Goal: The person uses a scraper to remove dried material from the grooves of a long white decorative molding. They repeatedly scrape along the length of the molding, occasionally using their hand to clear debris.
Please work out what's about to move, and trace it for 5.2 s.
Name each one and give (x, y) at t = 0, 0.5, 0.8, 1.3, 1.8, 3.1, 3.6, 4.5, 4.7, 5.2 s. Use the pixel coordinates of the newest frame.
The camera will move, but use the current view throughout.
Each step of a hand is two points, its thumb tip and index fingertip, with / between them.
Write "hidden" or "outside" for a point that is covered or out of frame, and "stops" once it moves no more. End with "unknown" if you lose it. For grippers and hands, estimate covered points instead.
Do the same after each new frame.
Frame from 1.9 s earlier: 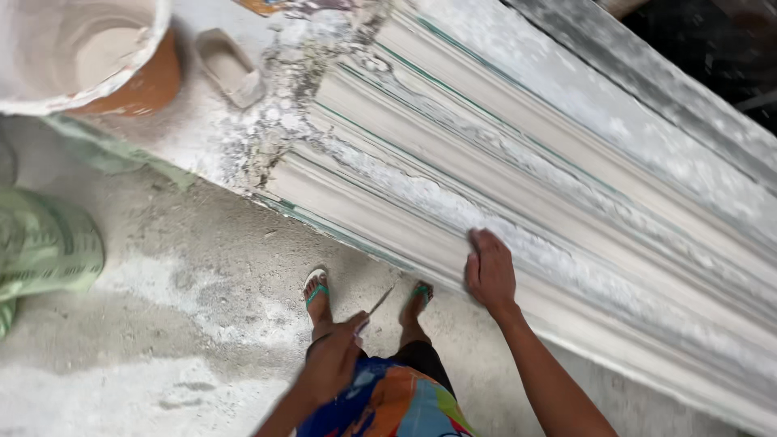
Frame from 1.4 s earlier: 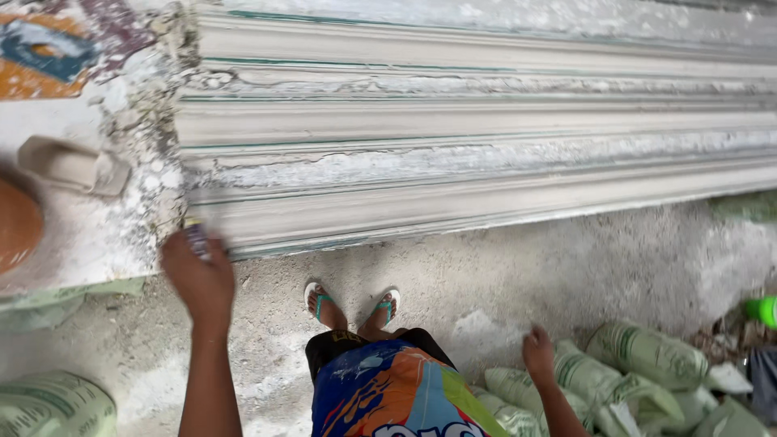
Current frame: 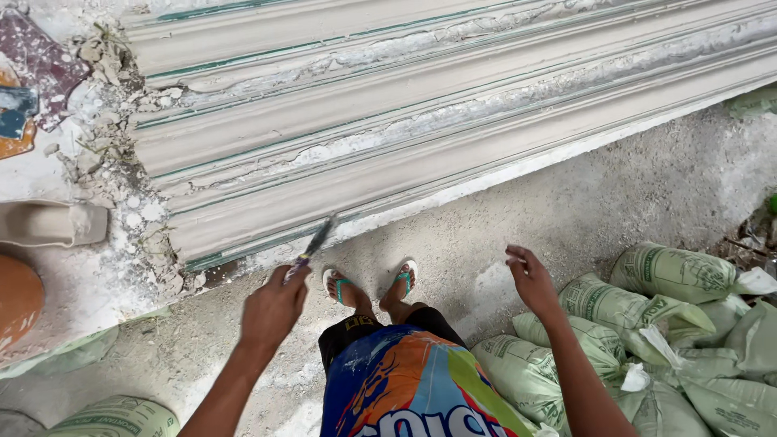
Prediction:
metal scraper with purple handle: (310, 249) (337, 235) (459, 188) (427, 198) (609, 137) (740, 90) (776, 88) outside outside outside
left hand: (303, 286)/(310, 273) (330, 271)/(333, 260) (448, 219)/(456, 208) (415, 227)/(424, 211) (598, 163)/(600, 155) (738, 112)/(742, 103) outside outside outside outside
right hand: (513, 259)/(508, 247) (543, 305)/(538, 297) (540, 274)/(535, 266) (544, 396)/(538, 402) (657, 182)/(649, 171) (776, 107)/(761, 108) outside outside outside outside

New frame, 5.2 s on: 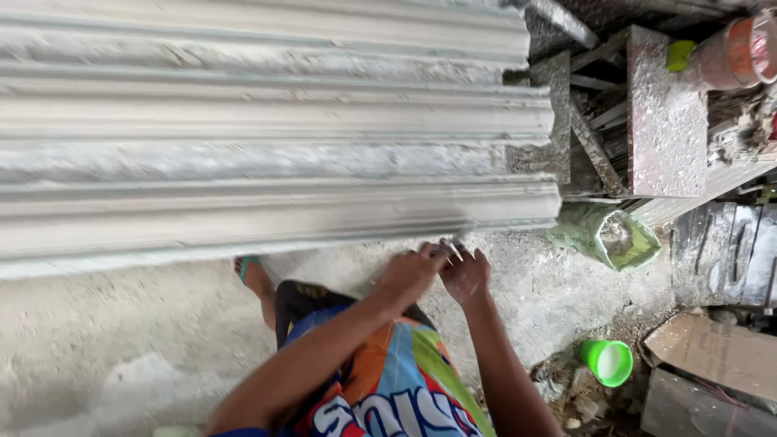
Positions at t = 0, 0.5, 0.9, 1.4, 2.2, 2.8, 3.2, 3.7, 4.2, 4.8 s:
metal scraper with purple handle: (447, 246) (514, 243) (526, 243) (571, 244) (545, 253) (392, 331) (250, 367) outside outside outside
left hand: (430, 267)/(447, 254) (499, 272)/(507, 260) (507, 271)/(512, 259) (558, 267)/(567, 257) (520, 279)/(539, 263) (403, 348)/(384, 329) (277, 390)/(258, 382) outside outside outside
right hand: (473, 250)/(457, 243) (560, 233)/(543, 228) (559, 236)/(544, 229) (574, 238)/(553, 226) (563, 229)/(549, 223) (567, 205)/(546, 188) unknown

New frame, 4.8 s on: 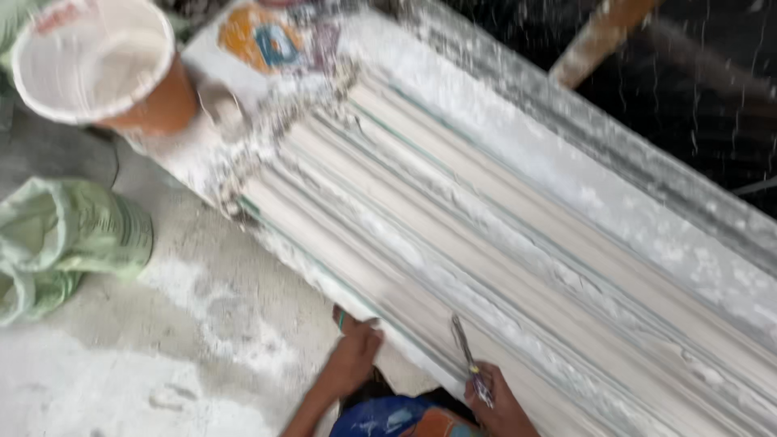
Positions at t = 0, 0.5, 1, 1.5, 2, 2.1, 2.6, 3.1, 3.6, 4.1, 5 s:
metal scraper with purple handle: (467, 356) (446, 311) (404, 268) (363, 218) (342, 204) (301, 174) (324, 176) (358, 218) (545, 352) (631, 420) outside
left hand: (375, 326)/(376, 335) (259, 171)/(250, 173) (363, 258)/(362, 232) (342, 224)/(344, 225) (319, 203)/(319, 211) (277, 173)/(281, 178) (326, 195)/(333, 199) (339, 203)/(354, 203) (527, 336)/(533, 331) (613, 405)/(622, 395) outside
right hand: (467, 384)/(470, 359) (439, 330)/(447, 312) (414, 285)/(414, 270) (370, 226)/(367, 216) (341, 206)/(343, 200) (308, 184)/(308, 173) (298, 213)/(328, 185) (479, 366)/(516, 414) (479, 372)/(523, 419) (513, 413)/(530, 414) outside

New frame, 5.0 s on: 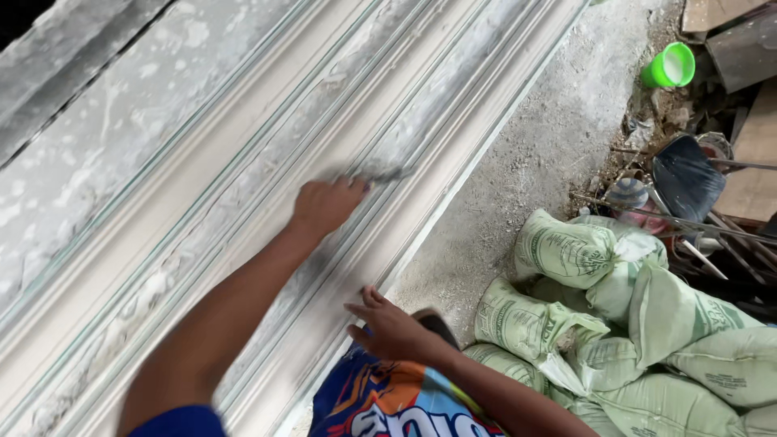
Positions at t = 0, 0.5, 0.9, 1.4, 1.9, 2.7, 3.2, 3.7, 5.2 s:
metal scraper with purple handle: (379, 177) (349, 213) (502, 22) (519, 8) outside (558, 43) (444, 190) outside outside
left hand: (362, 195)/(353, 188) (328, 232)/(325, 214) (483, 42)/(478, 32) (511, 19)/(503, 7) outside (559, 50)/(546, 45) (466, 205)/(446, 204) outside outside
right hand: (349, 328)/(349, 299) (544, 166)/(539, 154) (578, 23)/(590, 5) outside outside (560, 14)/outside (529, 42)/(525, 27) (360, 338)/(387, 328) outside

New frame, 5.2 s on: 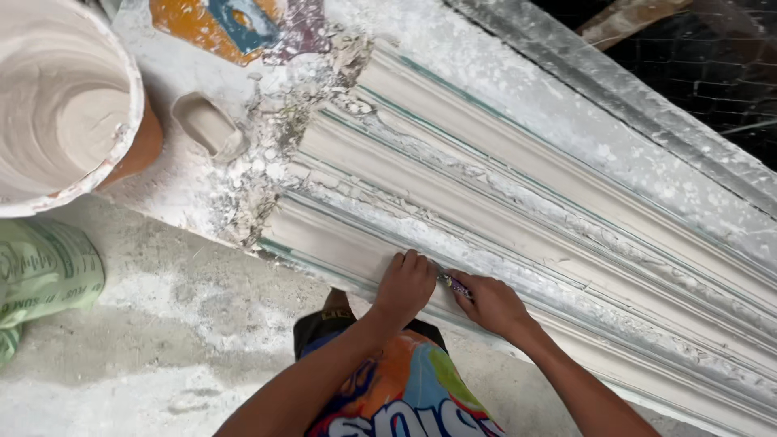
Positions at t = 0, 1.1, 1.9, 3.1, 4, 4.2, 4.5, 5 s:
metal scraper with purple handle: (449, 280) (373, 236) (325, 203) (357, 231) (493, 285) (459, 275) (517, 304) (505, 303)
left hand: (423, 267)/(422, 264) (341, 234)/(345, 218) (315, 235)/(316, 215) (300, 215)/(357, 232) (465, 284)/(478, 288) (424, 272)/(447, 278) (476, 293)/(501, 301) (471, 305)/(496, 311)
right hand: (452, 289)/(446, 270) (374, 243)/(366, 228) (397, 284)/(392, 255) (530, 337)/(580, 346) (530, 334)/(583, 351) (532, 340)/(586, 356) (530, 345)/(581, 356) (614, 376)/(652, 391)

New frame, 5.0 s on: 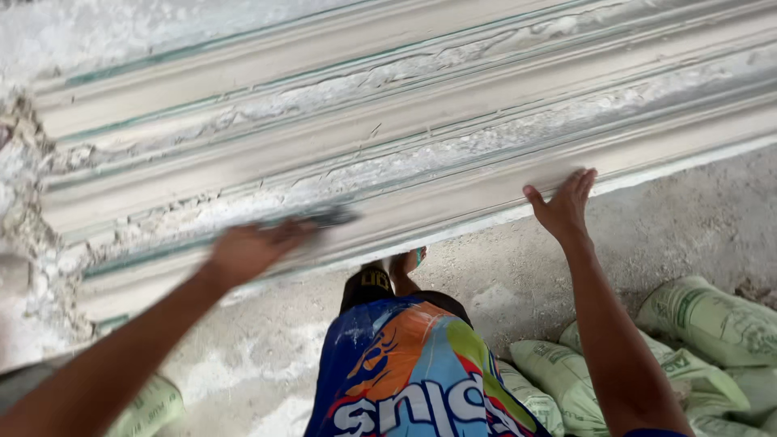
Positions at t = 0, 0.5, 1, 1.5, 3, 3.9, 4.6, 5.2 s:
metal scraper with purple handle: (318, 220) (317, 220) (360, 206) (482, 166) (640, 122) (675, 114) outside (715, 108)
left hand: (279, 249)/(311, 235) (278, 241)/(315, 226) (320, 227)/(353, 213) (445, 181)/(473, 174) (601, 138)/(634, 125) (634, 117)/(679, 111) (755, 103)/outside (678, 121)/(733, 104)
right hand: (521, 192)/(582, 174) (525, 186)/(584, 171) (526, 185)/(583, 172) (523, 187)/(583, 170) (707, 126)/(762, 114) outside outside outside

